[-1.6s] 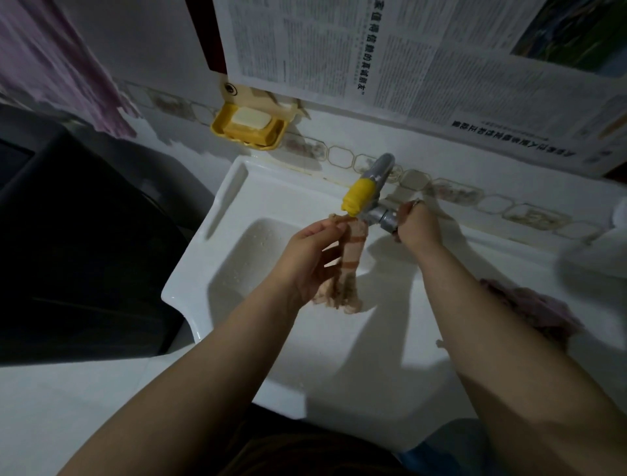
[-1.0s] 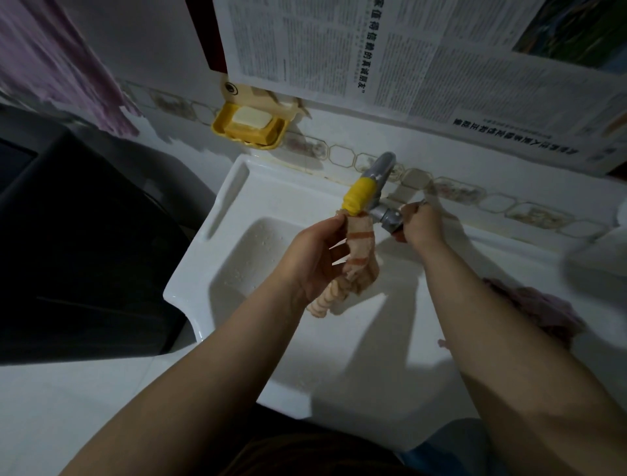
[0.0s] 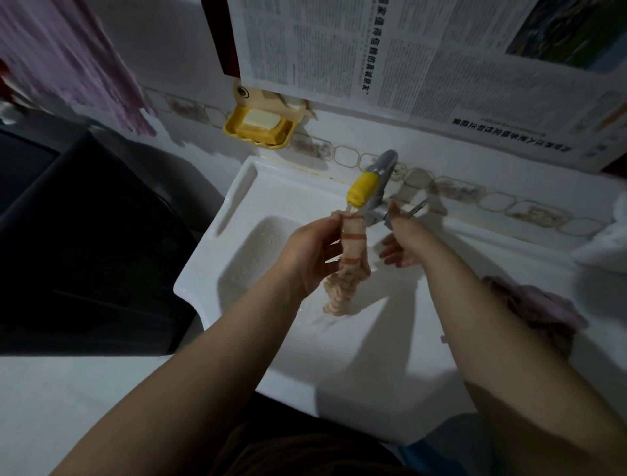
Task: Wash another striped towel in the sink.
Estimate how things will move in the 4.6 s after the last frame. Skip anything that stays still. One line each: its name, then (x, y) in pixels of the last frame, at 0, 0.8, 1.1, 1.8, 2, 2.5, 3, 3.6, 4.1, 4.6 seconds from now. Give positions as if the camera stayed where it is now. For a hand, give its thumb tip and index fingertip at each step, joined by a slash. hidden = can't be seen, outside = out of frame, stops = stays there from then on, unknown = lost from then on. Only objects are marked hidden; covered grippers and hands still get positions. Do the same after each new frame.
beige towel with orange stripes: (350, 265) (345, 280) (334, 282) (340, 259) (342, 259) (345, 256) (344, 258) (333, 281) (325, 269) (334, 277)
left hand: (339, 217)/(356, 223) (340, 214)/(354, 232) (339, 211)/(350, 228) (332, 199)/(352, 226) (336, 200)/(353, 221) (340, 194)/(356, 215) (340, 192)/(356, 216) (340, 207)/(343, 217) (338, 188)/(338, 217) (341, 211)/(350, 230)
right hand: (389, 195)/(377, 238) (352, 205)/(348, 228) (344, 202)/(341, 222) (416, 198)/(406, 216) (414, 200)/(405, 217) (415, 202)/(408, 217) (397, 187)/(388, 220) (338, 205)/(333, 228) (324, 229)/(326, 254) (337, 206)/(334, 238)

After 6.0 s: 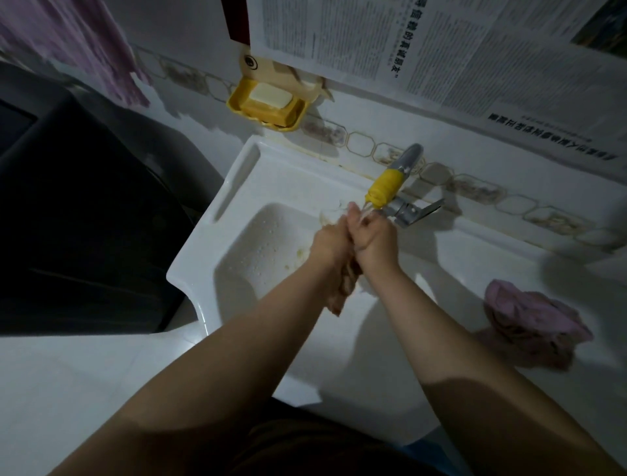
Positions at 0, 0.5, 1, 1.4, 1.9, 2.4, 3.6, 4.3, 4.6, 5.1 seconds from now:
beige towel with orange stripes: (344, 282) (333, 289) (345, 260) (355, 252) (361, 249) (374, 254) (384, 238) (339, 254) (355, 252) (343, 235)
left hand: (352, 214)/(360, 232) (341, 216)/(350, 230) (325, 218)/(334, 229) (329, 219)/(332, 232) (329, 215)/(323, 231) (344, 237)/(347, 248) (331, 220)/(350, 222) (331, 200)/(346, 221) (356, 234)/(341, 233) (320, 176)/(320, 193)
right hand: (351, 202)/(346, 228) (338, 213)/(335, 234) (352, 247)/(350, 255) (376, 212)/(366, 215) (379, 233)/(375, 225) (393, 209)/(377, 219) (408, 195)/(377, 192) (339, 194)/(336, 218) (359, 207)/(353, 218) (354, 266)/(355, 244)

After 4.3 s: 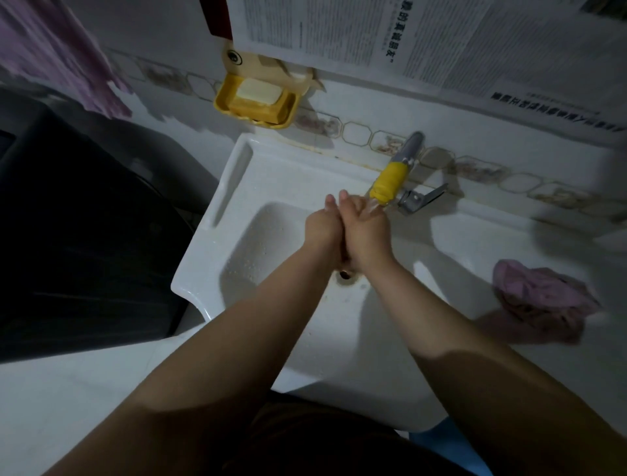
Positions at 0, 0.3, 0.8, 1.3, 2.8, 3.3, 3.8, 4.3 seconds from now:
beige towel with orange stripes: (345, 251) (361, 248) (347, 231) (356, 248) (349, 234) (347, 245) (341, 275) (335, 231)
left hand: (332, 196)/(348, 216) (361, 230)/(345, 229) (319, 173)/(320, 190) (329, 196)/(345, 228) (317, 201)/(327, 212) (335, 207)/(346, 223) (337, 208)/(346, 219) (313, 217)/(320, 219)
right hand: (341, 190)/(339, 215) (360, 200)/(356, 212) (361, 261)/(359, 239) (352, 216)/(351, 224) (368, 235)/(368, 238) (345, 210)/(343, 218) (342, 206)/(335, 228) (351, 238)/(352, 229)

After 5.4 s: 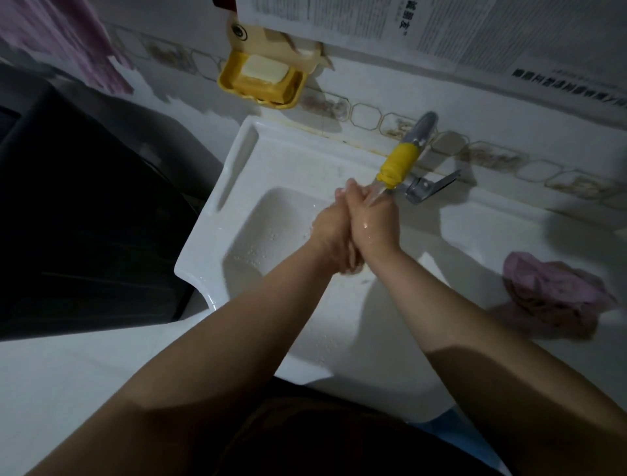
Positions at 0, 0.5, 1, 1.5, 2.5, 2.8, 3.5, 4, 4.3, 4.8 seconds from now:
beige towel with orange stripes: (352, 255) (352, 226) (338, 239) (354, 252) (331, 220) (337, 251) (334, 259) (349, 237) (344, 252) (341, 256)
left hand: (342, 188)/(365, 214) (330, 207)/(333, 227) (329, 199)/(342, 219) (357, 199)/(362, 220) (303, 211)/(316, 221) (338, 204)/(350, 221) (316, 273)/(287, 257) (349, 229)/(347, 225) (322, 229)/(304, 228) (290, 200)/(302, 189)
right hand: (347, 176)/(344, 205) (359, 226)/(357, 200) (343, 197)/(348, 231) (355, 178)/(352, 206) (350, 214)/(350, 207) (330, 194)/(342, 211) (360, 228)/(342, 217) (353, 209)/(353, 228) (366, 225)/(374, 242) (342, 254)/(350, 264)

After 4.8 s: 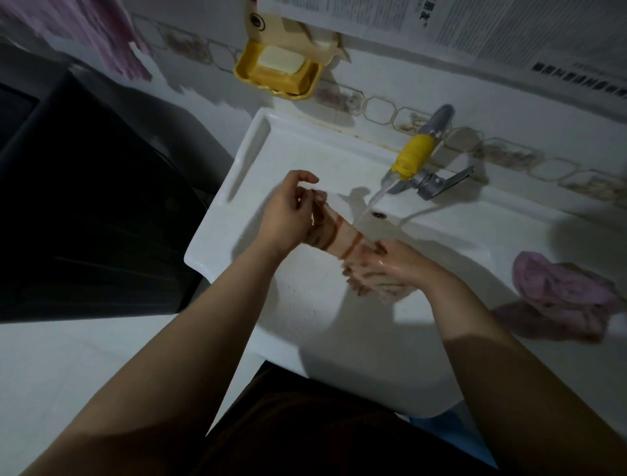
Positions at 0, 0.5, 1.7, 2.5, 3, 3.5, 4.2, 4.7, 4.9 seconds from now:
beige towel with orange stripes: (351, 248) (378, 242) (368, 246) (353, 206) (360, 257) (378, 211) (369, 211) (407, 199) (379, 227)
left hand: (302, 191)/(314, 180) (357, 256)/(358, 262) (354, 203)/(352, 226) (344, 210)/(342, 216) (362, 203)/(370, 213) (358, 229)/(363, 234) (325, 201)/(335, 207) (368, 186)/(380, 191) (386, 192)/(389, 204)
right hand: (352, 246)/(359, 258) (378, 225)/(370, 218) (355, 212)/(347, 215) (353, 204)/(356, 198) (350, 177)/(354, 177) (406, 165)/(394, 178) (392, 209)/(394, 208) (429, 180)/(425, 181) (405, 180)/(367, 188)

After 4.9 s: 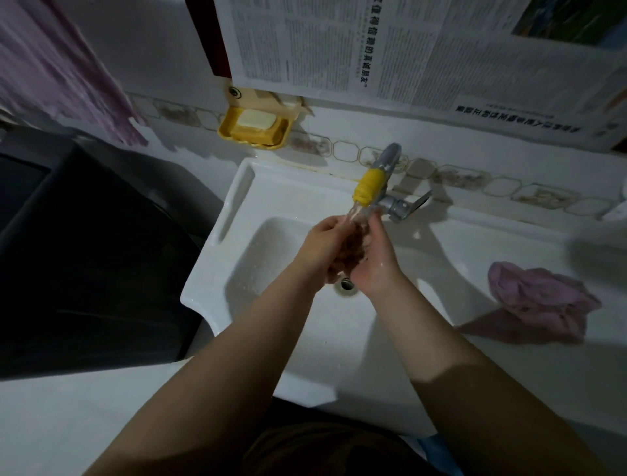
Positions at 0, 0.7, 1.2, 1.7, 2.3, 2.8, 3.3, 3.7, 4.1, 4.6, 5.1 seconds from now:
beige towel with orange stripes: (353, 250) (354, 244) (338, 239) (406, 243) (352, 268) (339, 279) (384, 292) (380, 264) (352, 306) (352, 287) (369, 299)
left hand: (354, 219)/(358, 229) (349, 220)/(353, 211) (276, 228)/(282, 225) (305, 251)/(314, 254) (359, 257)/(355, 254) (304, 235)/(323, 240) (337, 238)/(385, 251) (367, 317)/(349, 328) (307, 234)/(356, 260) (371, 316)/(383, 303) (363, 317)/(368, 267)
right hand: (370, 207)/(338, 217) (354, 211)/(331, 215) (332, 210)/(328, 212) (405, 221)/(404, 222) (366, 253)/(356, 242) (356, 285)/(364, 293) (358, 251)/(367, 265) (431, 198)/(418, 222) (351, 320)/(343, 323) (362, 288)/(363, 244) (383, 305)/(387, 290)

